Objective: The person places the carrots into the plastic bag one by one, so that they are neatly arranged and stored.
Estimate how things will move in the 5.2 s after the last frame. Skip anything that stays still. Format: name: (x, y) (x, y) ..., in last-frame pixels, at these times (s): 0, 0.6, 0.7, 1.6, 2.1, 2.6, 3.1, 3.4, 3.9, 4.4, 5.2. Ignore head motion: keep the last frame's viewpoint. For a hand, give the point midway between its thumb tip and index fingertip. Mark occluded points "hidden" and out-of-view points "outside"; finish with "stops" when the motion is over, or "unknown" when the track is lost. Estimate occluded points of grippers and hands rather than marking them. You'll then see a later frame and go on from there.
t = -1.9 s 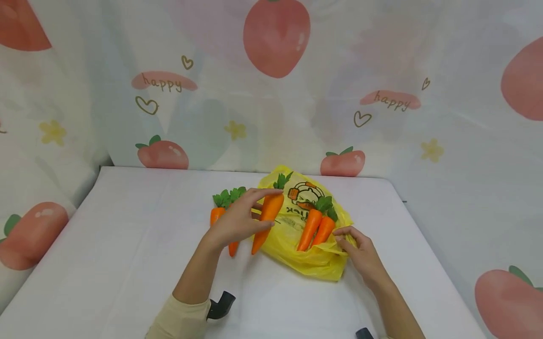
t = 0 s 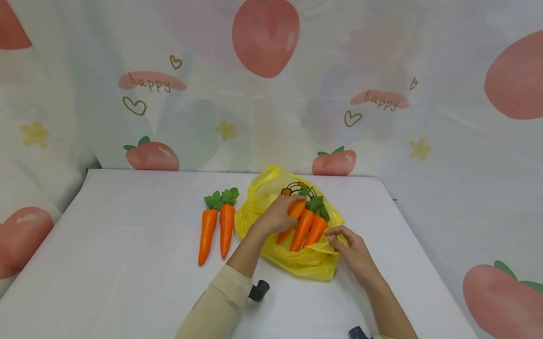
left hand: (310, 210) (304, 216) (304, 216) (306, 215) (304, 213) (304, 209) (297, 207) (292, 210) (277, 212) (251, 208) (216, 209)

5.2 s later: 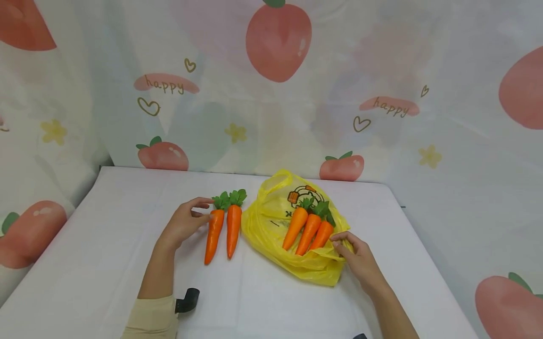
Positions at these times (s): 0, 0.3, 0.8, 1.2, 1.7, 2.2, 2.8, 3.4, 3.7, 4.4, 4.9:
orange toy carrot with green leaves: (215, 231) (215, 231) (215, 231) (216, 230) (214, 228) (213, 228) (219, 221) (232, 209) (238, 205) (262, 205) (281, 213)
left hand: (224, 209) (226, 214) (229, 217) (230, 220) (229, 219) (228, 217) (231, 211) (242, 204) (248, 199) (271, 198) (293, 204)

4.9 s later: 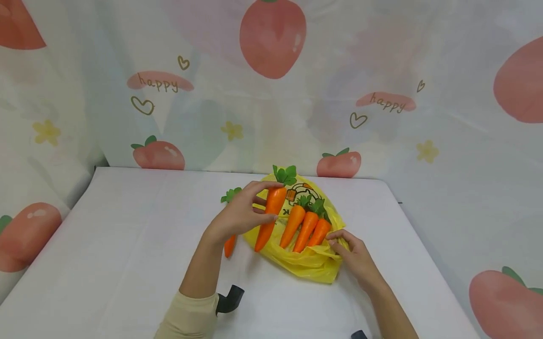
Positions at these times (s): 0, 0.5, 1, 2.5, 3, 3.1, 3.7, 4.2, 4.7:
orange toy carrot with green leaves: (271, 212) (290, 218) (295, 221) (283, 210) (281, 215) stops
left hand: (289, 202) (308, 209) (314, 212) (300, 200) (297, 206) stops

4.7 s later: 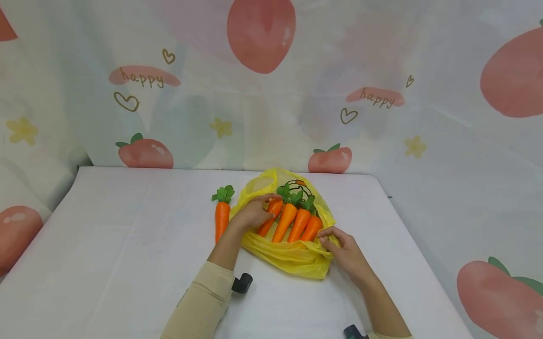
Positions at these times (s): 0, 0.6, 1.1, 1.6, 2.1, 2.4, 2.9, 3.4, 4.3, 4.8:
left hand: (287, 207) (287, 206) (288, 207) (292, 209) (286, 214) (276, 216) (259, 214) (240, 209) (233, 210) (239, 214)

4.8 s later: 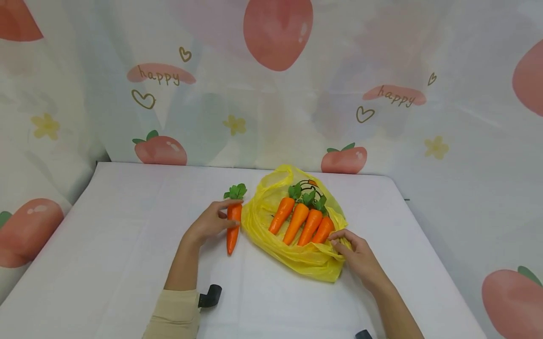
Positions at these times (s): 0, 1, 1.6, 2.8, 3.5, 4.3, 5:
orange toy carrot with green leaves: (233, 223) (226, 218) (221, 210) (264, 201) (294, 207) (292, 210) (282, 202)
left hand: (251, 212) (242, 208) (238, 199) (281, 195) (312, 204) (309, 205) (299, 197)

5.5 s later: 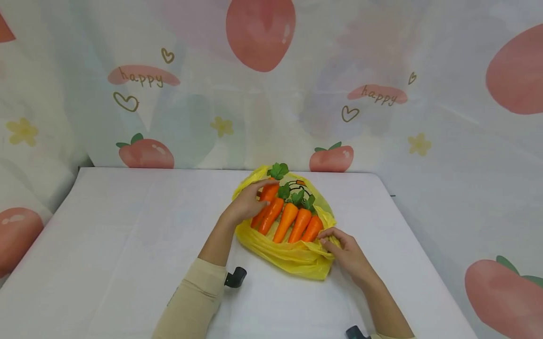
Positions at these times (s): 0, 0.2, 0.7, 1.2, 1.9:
left hand: (284, 193) (282, 195) (276, 200) stops

